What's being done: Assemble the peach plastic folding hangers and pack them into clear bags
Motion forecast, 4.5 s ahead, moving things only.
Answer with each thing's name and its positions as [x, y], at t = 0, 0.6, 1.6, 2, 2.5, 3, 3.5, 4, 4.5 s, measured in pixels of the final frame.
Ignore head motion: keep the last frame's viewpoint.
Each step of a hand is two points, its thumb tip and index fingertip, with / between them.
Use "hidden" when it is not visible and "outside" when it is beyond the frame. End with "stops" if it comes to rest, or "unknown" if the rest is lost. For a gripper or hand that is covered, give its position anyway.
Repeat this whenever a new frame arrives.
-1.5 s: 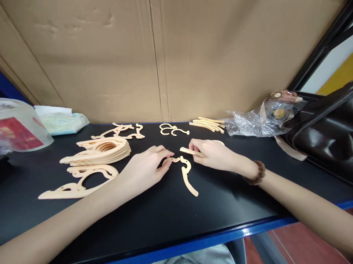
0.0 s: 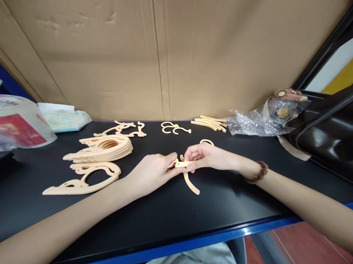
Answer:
peach folding hanger body with hook: [193, 159] [193, 160] [183, 154] [183, 153] [187, 152] [180, 151] [177, 155] [176, 159] [172, 165]
peach notched hanger end piece: [174, 164] [174, 166] [168, 149] [174, 143] [168, 153] hidden hidden hidden [157, 150]
peach notched hanger end piece: [189, 180] [189, 180] [189, 180] [189, 180] [189, 180] [189, 180] [182, 170] [237, 164] [224, 157]
left hand: [187, 168]/[168, 172] [183, 168]/[170, 174] [164, 147]/[173, 150] [161, 146]/[166, 157] [178, 158]/[176, 146] [167, 150]/[174, 154] [166, 149]/[168, 150] [167, 151]/[165, 150] [188, 181]/[179, 179]
right hand: [187, 171]/[188, 167] [186, 171]/[188, 167] [186, 159]/[182, 155] [191, 157]/[193, 154] [190, 157]/[188, 140] [191, 153]/[185, 151] [186, 175]/[187, 174] [220, 146]/[217, 148] [222, 149]/[213, 143]

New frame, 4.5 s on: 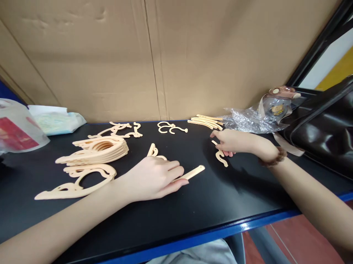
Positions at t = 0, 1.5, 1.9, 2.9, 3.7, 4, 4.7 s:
peach folding hanger body with hook: [168, 165] [153, 157] [153, 157] [154, 157] [155, 159] [153, 158] [149, 160]
peach notched hanger end piece: [153, 150] [161, 143] [161, 143] [155, 136] [159, 139] [152, 140] [134, 145]
peach notched hanger end piece: [221, 155] [198, 153] [196, 155] [196, 169] [197, 174] [198, 173] [198, 178]
right hand: [219, 148]/[210, 142] [203, 154]/[202, 154] [196, 150]/[208, 156] [194, 170]/[208, 173] [197, 172]/[209, 175] [199, 173]/[208, 175] [197, 174]/[209, 181]

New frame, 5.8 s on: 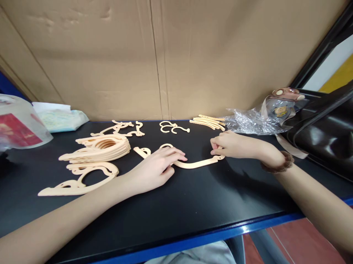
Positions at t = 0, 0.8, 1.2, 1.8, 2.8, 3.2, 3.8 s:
peach notched hanger end piece: [142, 152] [144, 154] [158, 157] [167, 165] [166, 170] [164, 167] [165, 167]
peach notched hanger end piece: [218, 156] [204, 139] [201, 150] [180, 154] [175, 155] stops
left hand: [170, 166]/[188, 161] [169, 166]/[190, 156] [151, 155]/[175, 144] [174, 173]/[184, 153] [170, 177]/[173, 172] [171, 172]/[174, 168] [176, 173]/[183, 150]
right hand: [212, 151]/[221, 153] [201, 149]/[206, 148] [203, 156]/[201, 162] [189, 166]/[184, 158] [187, 179]/[174, 167] [187, 182]/[176, 165] [186, 174]/[177, 158]

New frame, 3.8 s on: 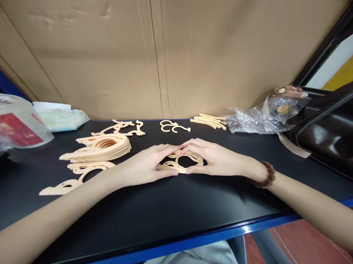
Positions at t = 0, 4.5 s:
peach folding hanger body with hook: [181, 163] [80, 180]
left hand: [177, 172]/[184, 149] [152, 135]/[154, 139]
right hand: [187, 173]/[178, 157] [193, 158]/[191, 155]

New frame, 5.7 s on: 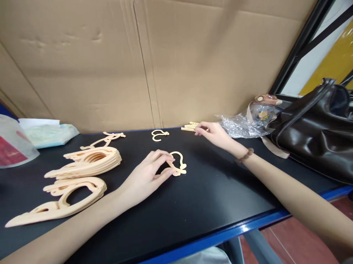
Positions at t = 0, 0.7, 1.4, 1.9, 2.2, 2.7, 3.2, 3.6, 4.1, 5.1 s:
peach hanger hook: [179, 158] [179, 158] [179, 158] [179, 158] [179, 158] [173, 158] [174, 160] [174, 163] [179, 151] [185, 136]
peach curved hanger arm bar: hidden hidden [190, 139] [183, 151] [175, 156] [170, 154] stops
peach curved hanger arm bar: hidden hidden [193, 135] [180, 146] [172, 151] [169, 152] stops
peach notched hanger end piece: [174, 169] [179, 175] [178, 178] [175, 175] [175, 175] [174, 171] [158, 177] [162, 173] [157, 166] [157, 166]
peach notched hanger end piece: [176, 174] [175, 177] [169, 177] [166, 179] stops
left hand: [174, 170]/[177, 163] [179, 191]/[186, 170] [178, 181]/[186, 167] [150, 173]/[174, 159] [161, 166]/[172, 162] [163, 162]/[165, 164] [157, 156]/[155, 160] [168, 169]/[161, 172] [160, 167]/[162, 161] [160, 159]/[158, 162]
right hand: [196, 129]/[194, 132] [199, 137]/[201, 137] [204, 140]/[201, 142] [194, 151]/[189, 149] [185, 160]/[186, 161] [183, 161]/[179, 164] [180, 171]/[186, 166] [184, 161]/[180, 164] [189, 151]/[184, 153] [185, 147]/[186, 147]

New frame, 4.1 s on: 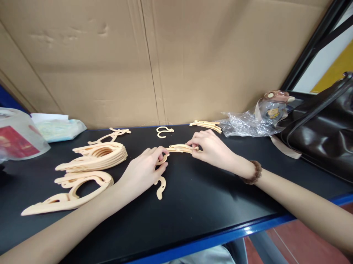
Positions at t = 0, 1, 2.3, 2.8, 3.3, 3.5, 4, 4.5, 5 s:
peach hanger hook: [186, 147] [192, 132] [187, 131] [178, 142] [178, 144] [180, 145] [180, 149] [179, 151] [182, 148]
peach curved hanger arm bar: [179, 150] [177, 152] [173, 153] [170, 169] [170, 168] [170, 170] [172, 172] [175, 175] [173, 169]
left hand: [165, 164]/[167, 157] [166, 156]/[163, 159] [159, 147]/[154, 153] [177, 167]/[171, 169] [173, 170]/[170, 171] [171, 171]/[169, 173] [172, 171]/[170, 174] [175, 176]/[174, 178] [177, 168]/[175, 167]
right hand: [195, 148]/[190, 149] [191, 144]/[192, 144] [186, 147]/[189, 145] [177, 162]/[178, 159] [181, 149]/[180, 155] [182, 152]/[180, 152] [181, 158]/[181, 154] [180, 161]/[183, 156] [181, 156]/[181, 142]

